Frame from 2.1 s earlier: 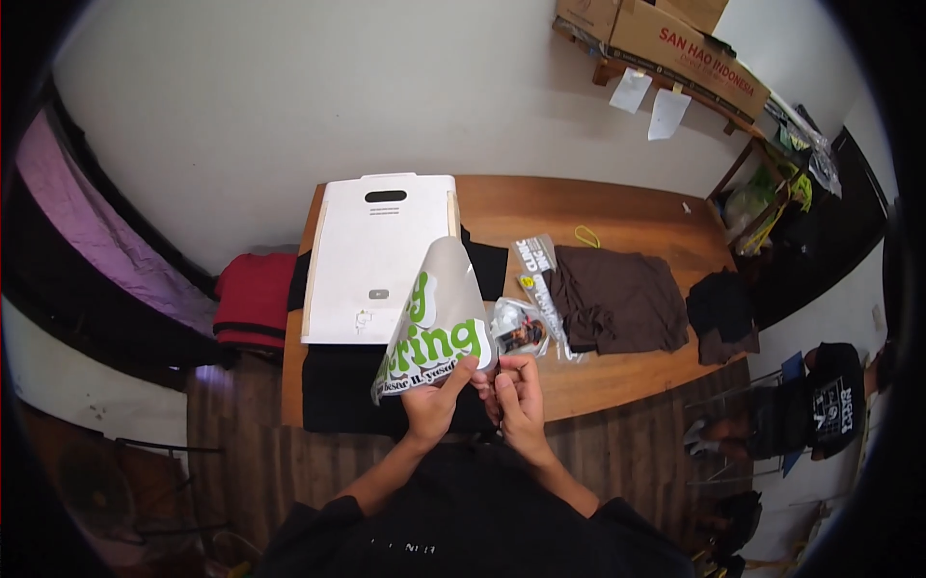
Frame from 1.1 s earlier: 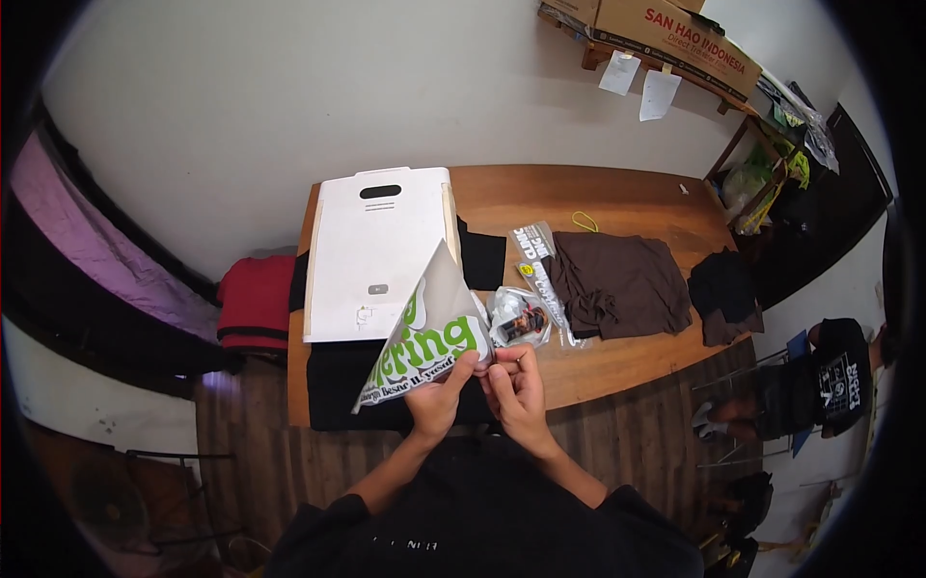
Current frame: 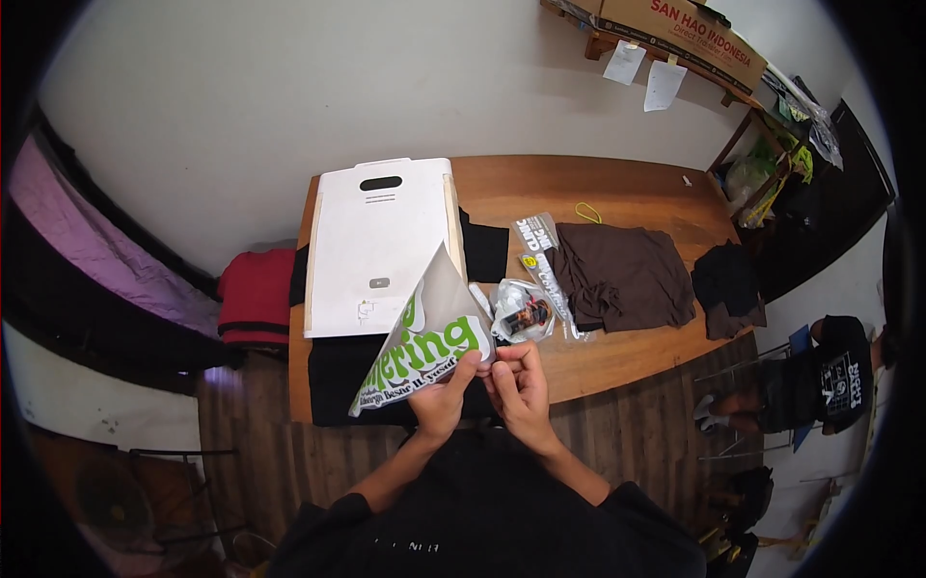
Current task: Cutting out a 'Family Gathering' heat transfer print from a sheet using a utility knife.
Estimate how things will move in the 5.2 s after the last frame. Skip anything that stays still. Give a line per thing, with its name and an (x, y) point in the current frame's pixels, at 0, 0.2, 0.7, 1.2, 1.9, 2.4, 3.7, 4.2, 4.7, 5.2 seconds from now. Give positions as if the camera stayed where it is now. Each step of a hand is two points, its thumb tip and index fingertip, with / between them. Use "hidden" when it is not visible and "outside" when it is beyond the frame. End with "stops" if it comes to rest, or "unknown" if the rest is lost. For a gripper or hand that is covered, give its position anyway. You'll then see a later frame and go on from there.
Family Gathering transfer sheet: (431, 337) (432, 337) (434, 334) (434, 334) (438, 332) (439, 332) (445, 337) (447, 338) stops
left hand: (466, 355)/(459, 345) (464, 356)/(457, 346) (466, 352)/(455, 338) (469, 357)/(460, 341) (473, 357)/(463, 345) (472, 356)/(465, 342) (479, 361)/(440, 314) unknown
right hand: (490, 365)/(492, 355) (490, 364)/(492, 354) (492, 359)/(493, 349) (497, 358)/(497, 348) (496, 354)/(501, 342) (496, 360)/(499, 350) (500, 356)/(500, 348) stops

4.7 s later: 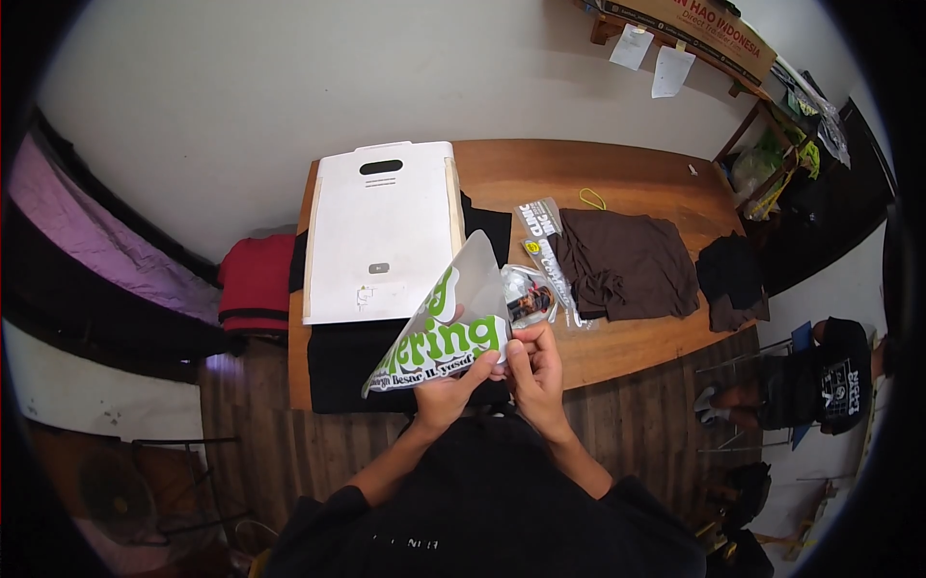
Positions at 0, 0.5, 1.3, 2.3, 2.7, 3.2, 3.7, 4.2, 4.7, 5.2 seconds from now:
Family Gathering transfer sheet: (451, 324) (454, 324) (459, 327) (463, 327) (470, 323) (482, 312) (501, 315) (507, 314) (494, 318) (454, 326)
small dark thread snips: hidden hidden hidden hidden hidden hidden (576, 292) (580, 300) (595, 271) (549, 281)
left hand: (483, 354)/(447, 306) (486, 357)/(454, 310) (489, 360)/(456, 310) (493, 360)/(463, 311) (500, 355)/(469, 308) (514, 344)/(483, 301) (529, 341)/(521, 327) (534, 346)/(524, 330) (516, 351)/(508, 337) (477, 357)/(469, 343)
right hand: (506, 344)/(508, 337) (507, 340)/(509, 334) (510, 337)/(512, 332) (518, 331)/(516, 329) (524, 323)/(522, 323) (535, 310)/(533, 308) (557, 292)/(545, 281) (555, 297)/(557, 299) (572, 261)/(576, 271) (532, 275)/(533, 275)

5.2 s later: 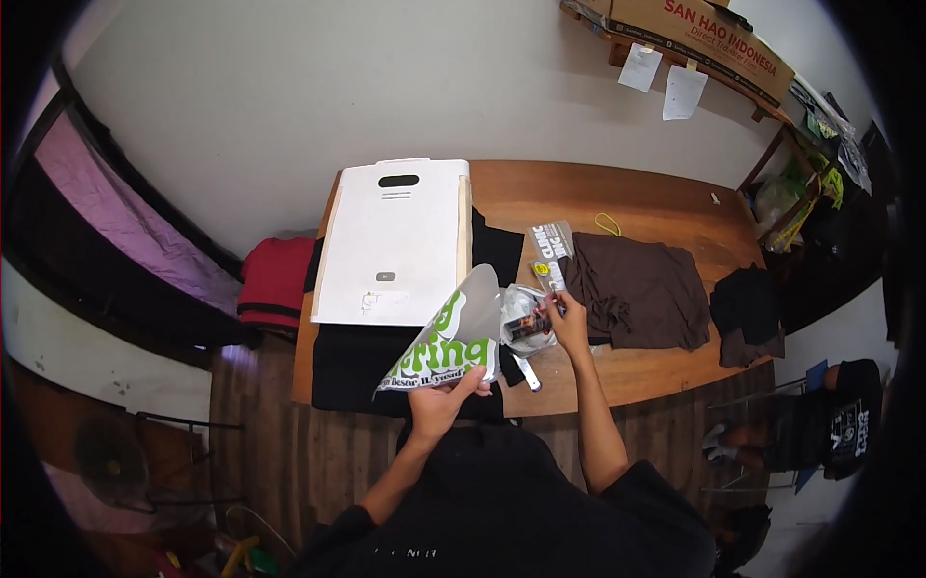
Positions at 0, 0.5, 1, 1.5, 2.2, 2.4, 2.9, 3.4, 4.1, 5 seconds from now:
Family Gathering transfer sheet: (451, 338) (433, 340) (461, 338) (447, 327) (436, 329) (427, 333) (395, 351) (404, 342) hidden (416, 344)
small dark thread snips: (558, 305) (507, 339) (538, 349) (532, 348) (568, 314) hidden hidden hidden hidden hidden
left hand: (471, 371)/(465, 356) (451, 368)/(446, 358) (468, 392)/(447, 338) (458, 357)/(427, 308) (432, 355)/(402, 314) (425, 356)/(403, 317) (398, 373)/(362, 338) (404, 364)/(375, 328) unknown
right hand: (542, 298)/(543, 298) (489, 333)/(479, 338) (512, 336)/(508, 321) (513, 336)/(510, 316) (556, 303)/(551, 304) (582, 327)/(585, 325) (559, 315)/(562, 312) (582, 320)/(588, 312) (575, 321)/(577, 314) (585, 337)/(587, 314)

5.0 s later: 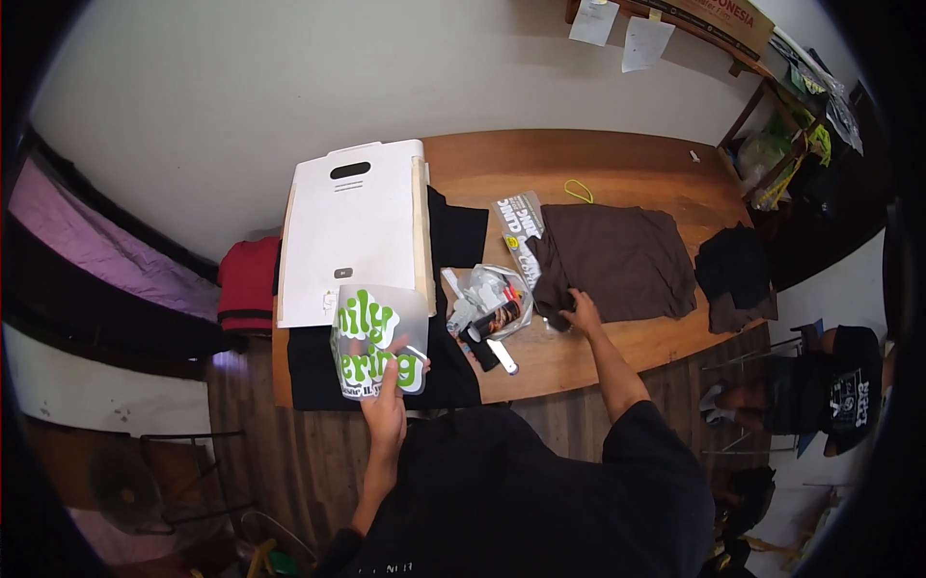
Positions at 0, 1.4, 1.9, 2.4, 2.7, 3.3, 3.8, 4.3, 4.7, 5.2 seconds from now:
Family Gathering transfer sheet: (380, 340) (413, 316) (393, 317) (399, 322) (403, 327) (406, 330) (401, 328) (406, 328) (404, 321) (414, 310)
small dark thread snips: hidden (491, 295) hidden hidden hidden hidden hidden hidden (520, 334) (504, 327)
left hand: (384, 359)/(352, 328) (413, 342)/(375, 299) (401, 343)/(369, 296) (403, 348)/(369, 300) (407, 350)/(374, 303) (410, 358)/(381, 309) (406, 354)/(380, 305) (403, 356)/(379, 306) (402, 350)/(372, 307) (446, 340)/(406, 305)
right hand: (567, 306)/(566, 283) (488, 298)/(476, 296) (462, 302)/(450, 302) (465, 305)/(452, 310) (471, 310)/(456, 315) (480, 318)/(466, 326) (477, 322)/(463, 330) (476, 324)/(468, 339) (536, 305)/(511, 295) (468, 334)/(469, 320)

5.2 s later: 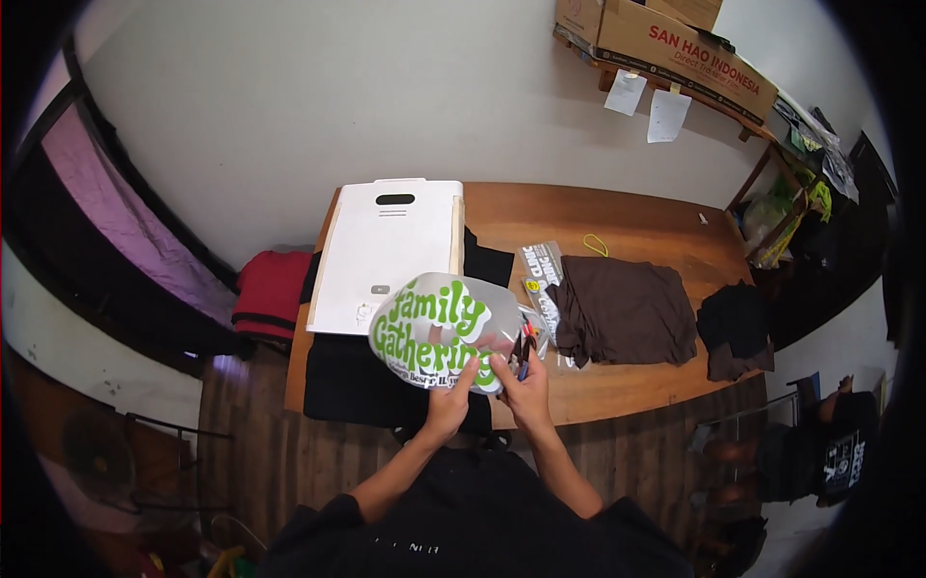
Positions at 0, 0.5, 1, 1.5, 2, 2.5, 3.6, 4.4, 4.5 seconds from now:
Family Gathering transfer sheet: (441, 331) (454, 331) (474, 326) (434, 346) (439, 374) (454, 366) (440, 328) (416, 317) (416, 316)
small dark thread snips: (522, 354) (561, 344) (595, 338) (554, 361) (541, 394) (536, 399) (527, 380) (490, 390) (490, 389)
left hand: (468, 361)/(433, 326) (404, 350)/(366, 317) (385, 352)/(366, 310) (352, 367)/(349, 336) (370, 375)/(368, 349) (358, 381)/(407, 366) (458, 355)/(419, 314) (439, 347)/(423, 315) (440, 352)/(411, 302)
right hand: (489, 357)/(491, 346) (531, 347)/(532, 327) (562, 336)/(562, 318) (518, 357)/(522, 338) (513, 386)/(516, 377) (511, 389)/(512, 381) (527, 362)/(504, 356) (490, 367)/(479, 359) (494, 369)/(482, 358)

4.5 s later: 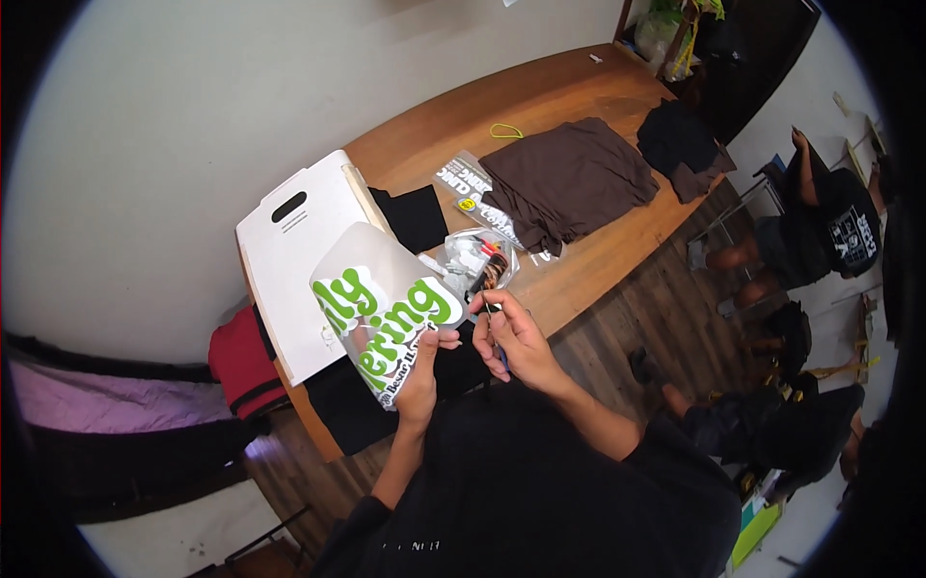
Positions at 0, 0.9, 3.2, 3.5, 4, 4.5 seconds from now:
Family Gathering transfer sheet: (380, 309) (398, 307) (412, 317) stops
left hand: (425, 328)/(367, 298) (435, 330)/(394, 305) (450, 341)/(406, 308) (450, 340)/(416, 309) (452, 342)/(410, 309) (452, 344)/(409, 313)
right hand: (485, 312)/(467, 307) (485, 332)/(484, 323) (497, 336)/(498, 344) stops

